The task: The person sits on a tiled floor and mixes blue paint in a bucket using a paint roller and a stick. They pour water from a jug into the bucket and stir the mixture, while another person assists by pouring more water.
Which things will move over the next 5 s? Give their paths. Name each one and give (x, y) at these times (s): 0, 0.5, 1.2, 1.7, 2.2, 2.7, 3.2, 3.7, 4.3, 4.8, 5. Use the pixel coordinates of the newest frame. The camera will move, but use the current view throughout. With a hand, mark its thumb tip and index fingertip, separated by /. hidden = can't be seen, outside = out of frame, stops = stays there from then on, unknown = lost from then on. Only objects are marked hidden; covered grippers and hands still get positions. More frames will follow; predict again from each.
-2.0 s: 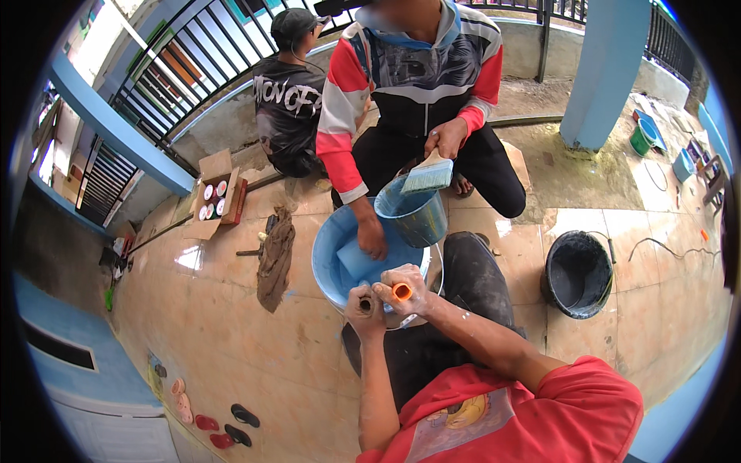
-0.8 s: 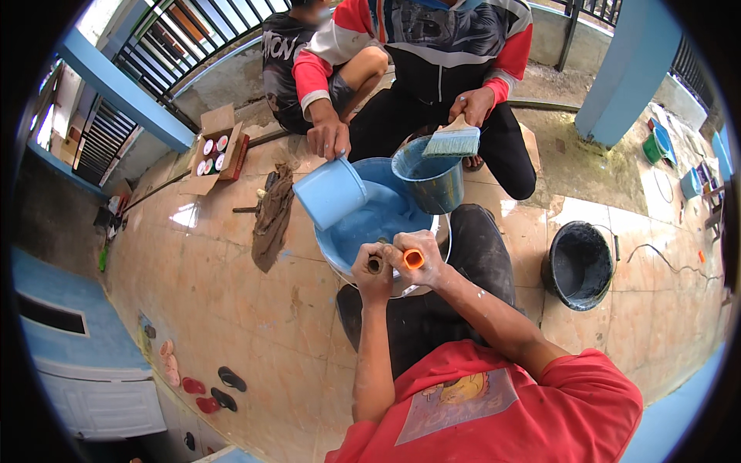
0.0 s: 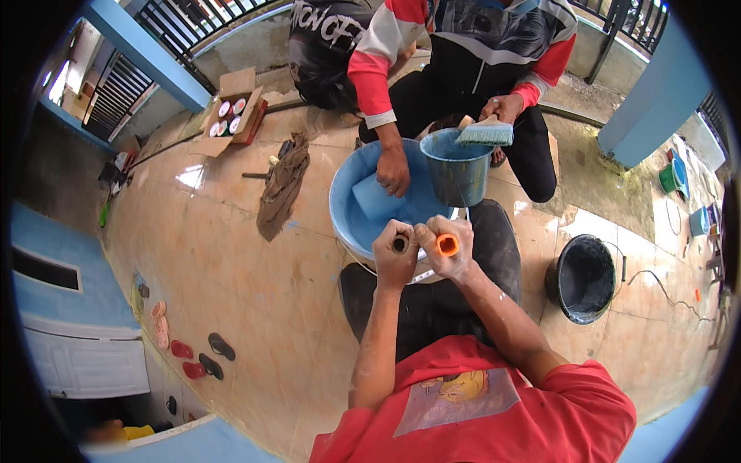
bamboo stick: (399, 243) (392, 239) (390, 228) (405, 232) (423, 236) (412, 229) (412, 241) (397, 244) hidden hidden hidden
paint roller with orange handle: (447, 244) (440, 251) (437, 243) (464, 231) (470, 220) (461, 234) (466, 217) (437, 246) (409, 237) (411, 209) (426, 243)
left hand: (420, 229)/(408, 239) (412, 224)/(401, 233) (407, 214)/(397, 225) (422, 223)/(410, 231) (437, 229)/(425, 234) (425, 223)/(413, 227) (431, 235)/(422, 238) (413, 236)/(406, 238) (408, 240)/(399, 226) (410, 222)/(404, 213) (402, 236)/(396, 235)
right hand: (417, 229)/(434, 243) (411, 233)/(426, 244) (410, 230)/(414, 232) (434, 215)/(443, 232) (443, 205)/(454, 224) (435, 218)/(444, 233) (435, 205)/(451, 225) (411, 236)/(423, 244) (393, 228)/(405, 237) (392, 205)/(401, 216) (410, 238)/(420, 240)

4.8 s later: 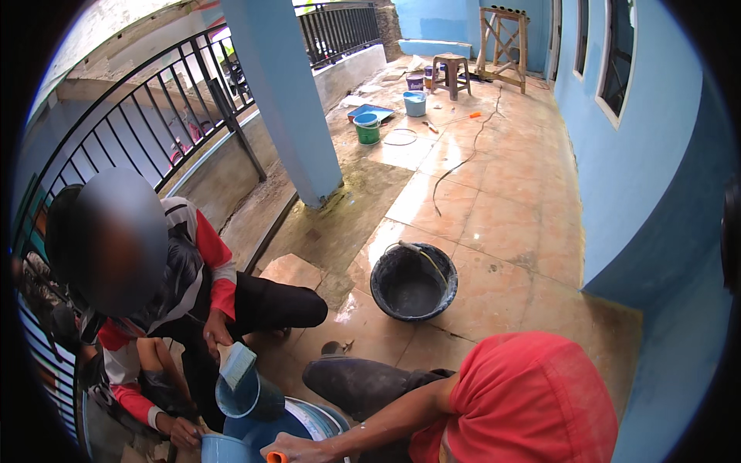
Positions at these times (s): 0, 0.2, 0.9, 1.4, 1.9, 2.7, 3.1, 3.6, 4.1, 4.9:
bamboo stick: hidden hidden outside (327, 457) outside outside stops
paint roller with orange handle: (277, 457) (311, 457) (322, 449) (304, 434) (342, 457) stops
left hand: (295, 451)/(288, 449) (305, 461)/(305, 462) (319, 458)/outside (329, 446)/(322, 451) outside stops
right hand: outside outside/(307, 459) outside/(315, 457) (285, 449)/(304, 442) outside stops

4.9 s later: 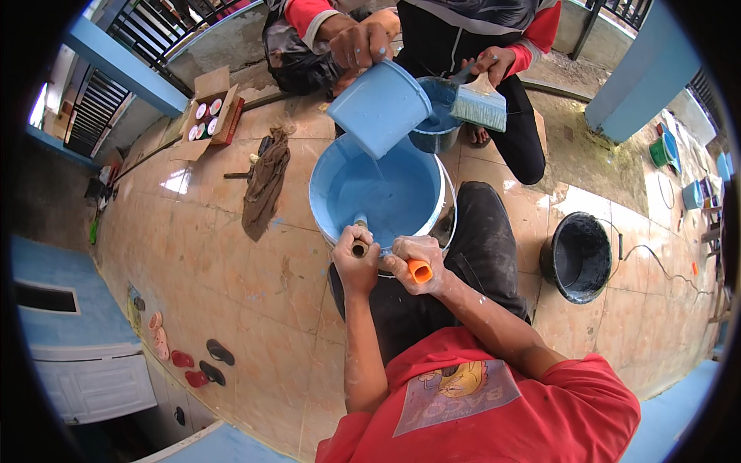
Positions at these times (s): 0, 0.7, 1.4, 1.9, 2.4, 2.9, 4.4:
paint roller with orange handle: (420, 272) (420, 271) (422, 272) (420, 272) (422, 271) (424, 270) (438, 245)

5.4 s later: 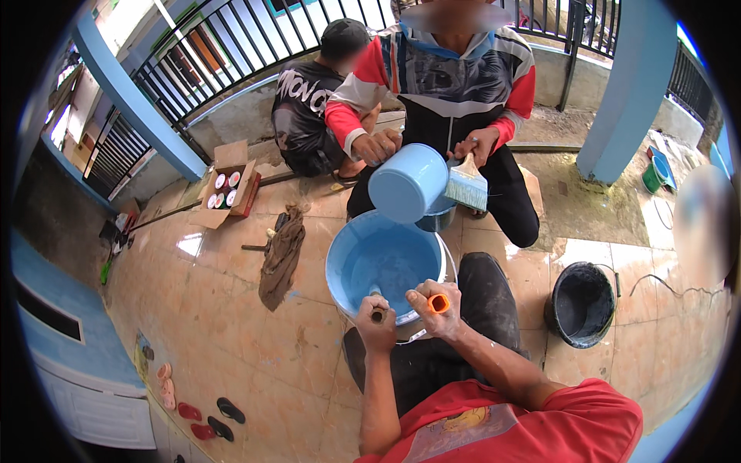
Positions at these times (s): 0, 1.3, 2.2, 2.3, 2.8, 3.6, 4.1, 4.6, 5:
bamboo stick: (376, 311) (356, 305) (357, 309) (357, 308) (356, 318) (360, 322) (362, 319) (361, 321) (360, 314)
paint roller with orange handle: (438, 303) (429, 279) (451, 275) (440, 285) (441, 259) (449, 263) (425, 268) (411, 297) (429, 268)
left hand: (390, 309)/(382, 307) (360, 317)/(351, 315) (364, 320)/(356, 320) (365, 320)/(356, 320) (369, 320)/(361, 319) (373, 317)/(366, 316) (374, 315)/(369, 313) (373, 318)/(368, 314) (368, 316)/(362, 312)
right hand: (407, 295)/(422, 306) (403, 271)/(420, 282) (418, 267)/(432, 283) (408, 278)/(422, 292) (411, 250)/(427, 264) (419, 252)/(436, 271) (401, 259)/(418, 271) (386, 283)/(401, 294) (408, 256)/(424, 272)

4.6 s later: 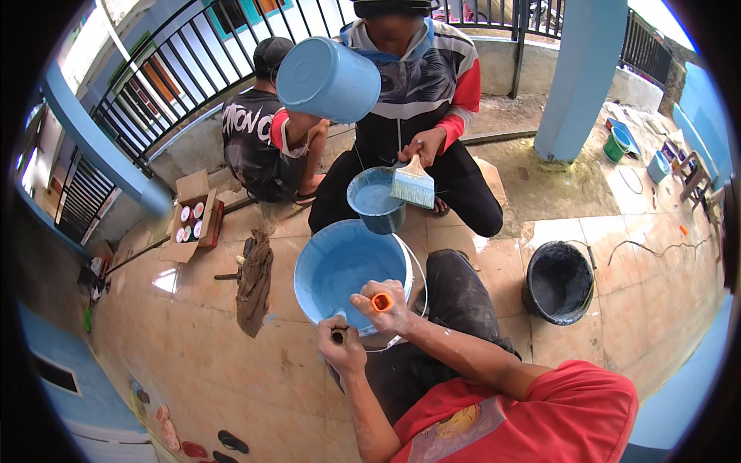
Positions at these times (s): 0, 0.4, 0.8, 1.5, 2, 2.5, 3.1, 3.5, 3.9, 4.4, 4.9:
bamboo stick: (338, 333) (336, 326) (335, 331) (337, 331) (342, 329) (343, 326) (319, 323) (313, 330) (313, 331) (315, 331) (319, 327)
paint roller with orange handle: (381, 302) (394, 271) (376, 315) (377, 304) (397, 280) (409, 250) (451, 283) (430, 291) (451, 307) (472, 308) (503, 299)
left hand: (350, 329)/(344, 325) (344, 327)/(337, 324) (348, 329)/(340, 326) (350, 328)/(342, 323) (351, 332)/(345, 328) (352, 327)/(347, 325) (328, 341)/(317, 342) (321, 346)/(310, 346) (322, 343)/(311, 345) (324, 339)/(314, 343) (328, 337)/(318, 339)
right hand: (354, 292)/(371, 301) (371, 263)/(390, 276) (353, 310)/(372, 315) (357, 296)/(374, 306) (373, 269)/(390, 283) (385, 242)/(393, 258) (419, 277)/(429, 284) (520, 352)/(511, 325) (554, 405)/(539, 363) (584, 417)/(573, 372) (627, 406)/(614, 362)

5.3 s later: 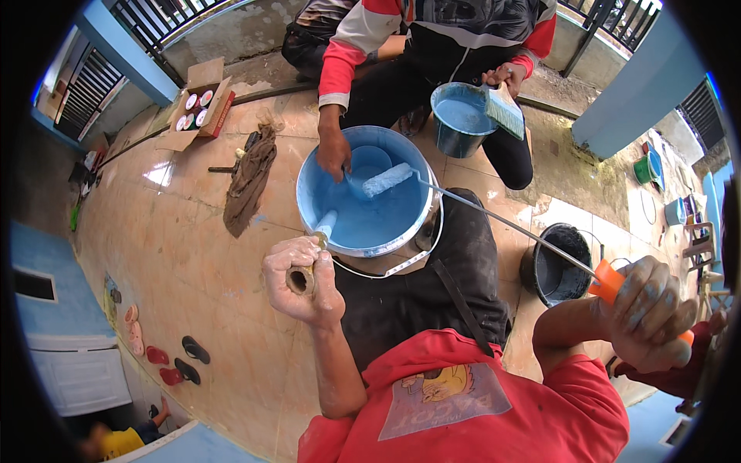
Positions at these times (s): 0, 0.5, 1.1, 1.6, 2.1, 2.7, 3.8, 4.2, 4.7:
bamboo stick: (317, 241) (313, 266) (342, 271) (356, 263) (333, 262) (348, 259) (304, 270) (293, 275) (346, 256)
paint roller with orange handle: (556, 249) (541, 253) (493, 253) (479, 261) (502, 264) (480, 262) (506, 263) (513, 259) (492, 261)
left hand: (320, 255)/(307, 260) (289, 282)/(267, 290) (318, 312)/(284, 313) (332, 299)/(298, 299) (299, 281)/(269, 287) (310, 296)/(272, 291) (237, 307)/(207, 307) (232, 301)/(204, 303) (295, 284)/(262, 278)
right hand: (673, 365)/(658, 337) (677, 335)/(645, 316) (607, 334)/(575, 315) (573, 359)/(552, 322) (623, 363)/(588, 326) (556, 381)/(546, 337) (615, 354)/(594, 323) (618, 353)/(602, 326) (593, 392)/(569, 332)

